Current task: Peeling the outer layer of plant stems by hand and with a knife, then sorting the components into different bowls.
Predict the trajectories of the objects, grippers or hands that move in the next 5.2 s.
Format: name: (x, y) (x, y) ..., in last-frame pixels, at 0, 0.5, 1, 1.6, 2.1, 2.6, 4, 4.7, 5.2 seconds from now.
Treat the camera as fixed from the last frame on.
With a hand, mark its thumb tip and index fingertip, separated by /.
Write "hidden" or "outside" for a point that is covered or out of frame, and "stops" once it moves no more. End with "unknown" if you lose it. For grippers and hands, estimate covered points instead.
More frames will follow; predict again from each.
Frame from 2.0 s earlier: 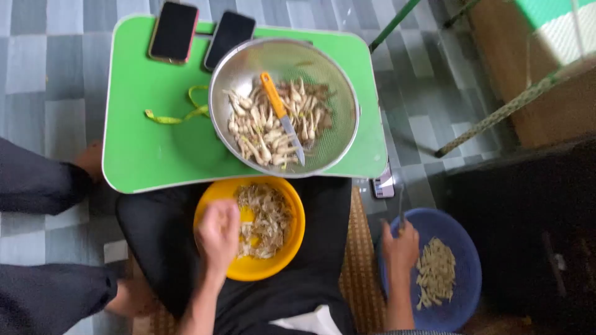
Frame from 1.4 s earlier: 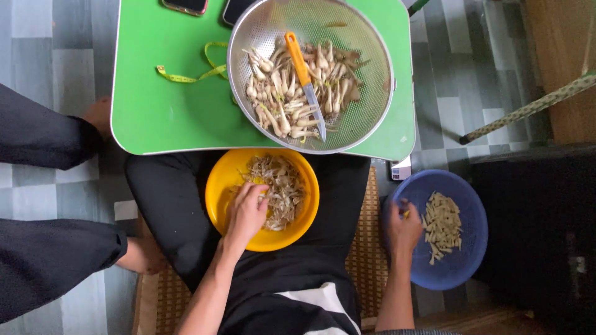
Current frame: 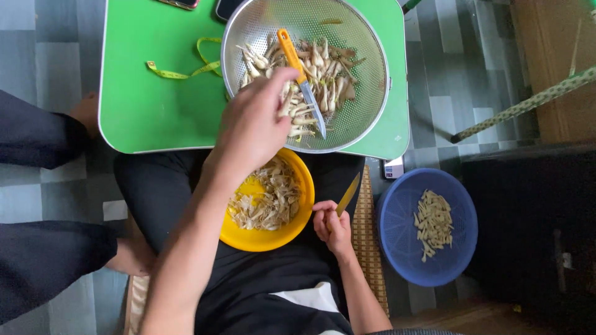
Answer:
small paring knife with yellow handle: (342, 207) (293, 210) (295, 201) (264, 215) (259, 215) (275, 219) (260, 207) stops
small white scallion bulb with stem: (282, 105) (262, 211) (265, 217) (246, 209) (246, 211) (249, 209) stops
left hand: (281, 118)/(298, 78) (261, 209)/(259, 199) (269, 217)/(268, 214) (247, 209)/(245, 204) (248, 214)/(252, 196) (247, 214)/(250, 197) (259, 213)/(260, 203) (258, 213)/(258, 200) (232, 164)/(233, 154)
right hand: (334, 209)/(314, 206) (262, 221)/(265, 202) (271, 205)/(272, 202) (285, 219)/(267, 203) (269, 230)/(260, 202) (276, 228)/(267, 197) (269, 221)/(263, 196) (269, 220)/(260, 195) (241, 186)/(229, 159)

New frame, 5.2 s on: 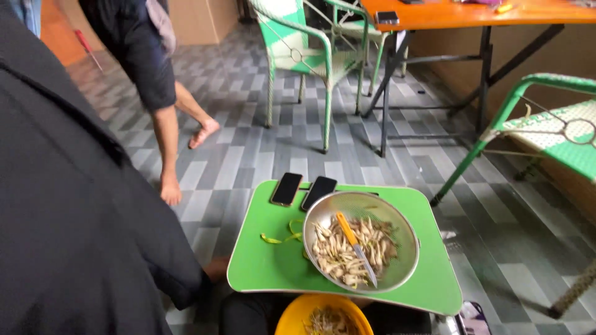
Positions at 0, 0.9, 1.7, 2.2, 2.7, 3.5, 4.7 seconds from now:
small paring knife with yellow handle: outside outside outside (330, 332) (334, 334) hidden outside
small white scallion bulb with stem: outside outside outside outside (321, 326) hidden outside
left hand: (300, 302)/(302, 295) outside outside outside/(323, 327) (317, 324)/(324, 328) (316, 330)/(312, 324) outside
right hand: (306, 310)/(299, 289) outside/(324, 331) outside/(331, 328) outside/(330, 329) outside/(329, 332) outside outside

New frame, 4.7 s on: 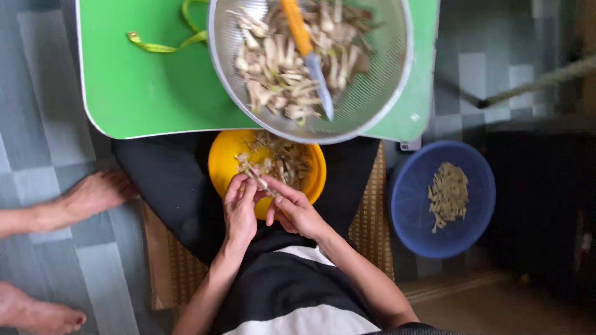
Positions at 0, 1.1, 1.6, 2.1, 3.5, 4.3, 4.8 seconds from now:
small paring knife with yellow handle: (267, 188) (335, 165) (313, 192) (284, 228) (289, 199) hidden hidden
small white scallion bulb with stem: (258, 182) (241, 175) (253, 185) (258, 205) (254, 197) (259, 188) (265, 185)
yellow plastic bowl of peelings: (266, 169) (267, 167) (265, 180) (263, 188) stops
left hand: (253, 178)/(255, 175) (234, 174)/(237, 174) (242, 187)/(247, 184) (250, 216)/(256, 211) (240, 206)/(241, 197) (287, 206)/(266, 184) (262, 218)/(272, 193)
right hand: (277, 198)/(264, 176) (311, 181)/(338, 162) (307, 186)/(319, 166) (281, 225)/(270, 190) (297, 207)/(286, 177) (295, 199)/(296, 171) (299, 210)/(291, 178)

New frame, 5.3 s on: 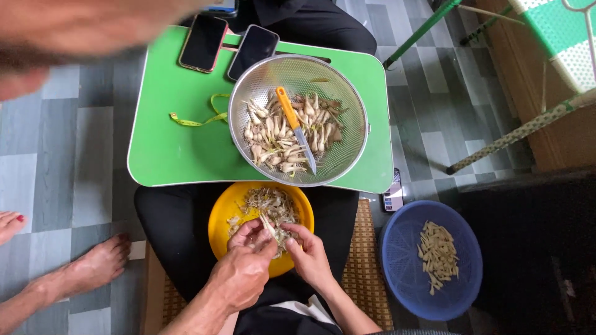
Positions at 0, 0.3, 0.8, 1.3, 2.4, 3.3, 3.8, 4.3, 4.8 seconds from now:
small paring knife with yellow handle: hidden (299, 231) (300, 232) (305, 230) (310, 223) (302, 235) (278, 241) (291, 240) (276, 238)
small white scallion bulb with stem: (268, 226) (270, 229) (273, 227) (276, 231) (261, 224) (272, 234) (268, 236) (261, 233) (261, 236)
left hand: (263, 242)/(261, 224) (262, 239)/(264, 224) (262, 234)/(266, 224) (253, 255)/(266, 233) (227, 188)/(231, 172) (230, 248)/(225, 240) (272, 236)/(267, 235) (265, 236)/(260, 235) (266, 237)/(259, 239)
right hand: (288, 240)/(279, 228) (281, 232)/(286, 236) (284, 231)/(284, 233) (294, 233)/(288, 233) (288, 229)/(290, 224) (283, 235)/(282, 238) (291, 250)/(280, 223) (297, 243)/(289, 219) (286, 250)/(277, 231)

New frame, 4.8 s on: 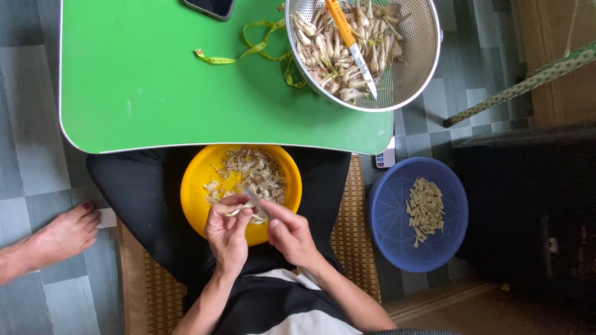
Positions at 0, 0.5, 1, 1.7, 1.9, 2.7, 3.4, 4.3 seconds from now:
small paring knife with yellow handle: (262, 207) (279, 205) (264, 212) (271, 208) (279, 208) (260, 224) (262, 221) (267, 198)
left hand: (250, 208)/(243, 210) (240, 206)/(236, 206) (245, 208)/(241, 204) (251, 211)/(244, 212) (237, 206)/(233, 205) (244, 209)/(233, 210) (242, 213)/(233, 215) (238, 214)/(230, 214)
right hand: (273, 220)/(262, 200) (281, 209)/(276, 183) (274, 225)/(263, 198) (273, 210)/(263, 192) (278, 213)/(273, 184) (268, 234)/(261, 203) (271, 229)/(265, 199) (275, 208)/(265, 186)

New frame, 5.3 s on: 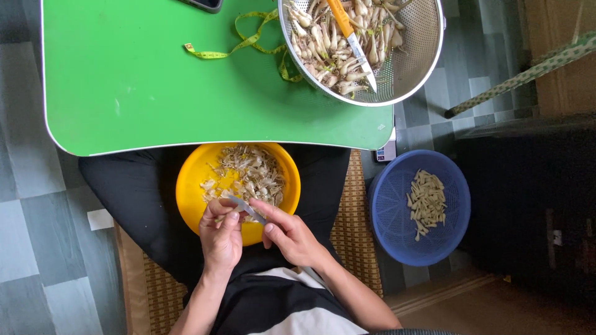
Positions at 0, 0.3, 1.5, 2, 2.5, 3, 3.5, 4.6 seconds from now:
small paring knife with yellow handle: (255, 215) (251, 217) (256, 209) (258, 210) (268, 192) (280, 207) (250, 209) (243, 212)
small white scallion bulb with stem: (235, 209) (233, 216) (242, 204) (244, 206) (263, 216) (251, 204) (242, 209) (254, 214)
left hand: (238, 212)/(230, 215) (233, 219)/(224, 221) (236, 205)/(239, 200) (238, 207)/(240, 204) (258, 218)/(258, 217) (248, 202)/(249, 198) (246, 206)/(248, 206) (253, 213)/(256, 210)
right hand: (269, 225)/(252, 200) (268, 224)/(247, 207) (269, 223)/(254, 197) (273, 220)/(255, 201) (270, 199)/(261, 190) (259, 202)/(272, 212) (263, 218)/(250, 196) (253, 220)/(257, 217)

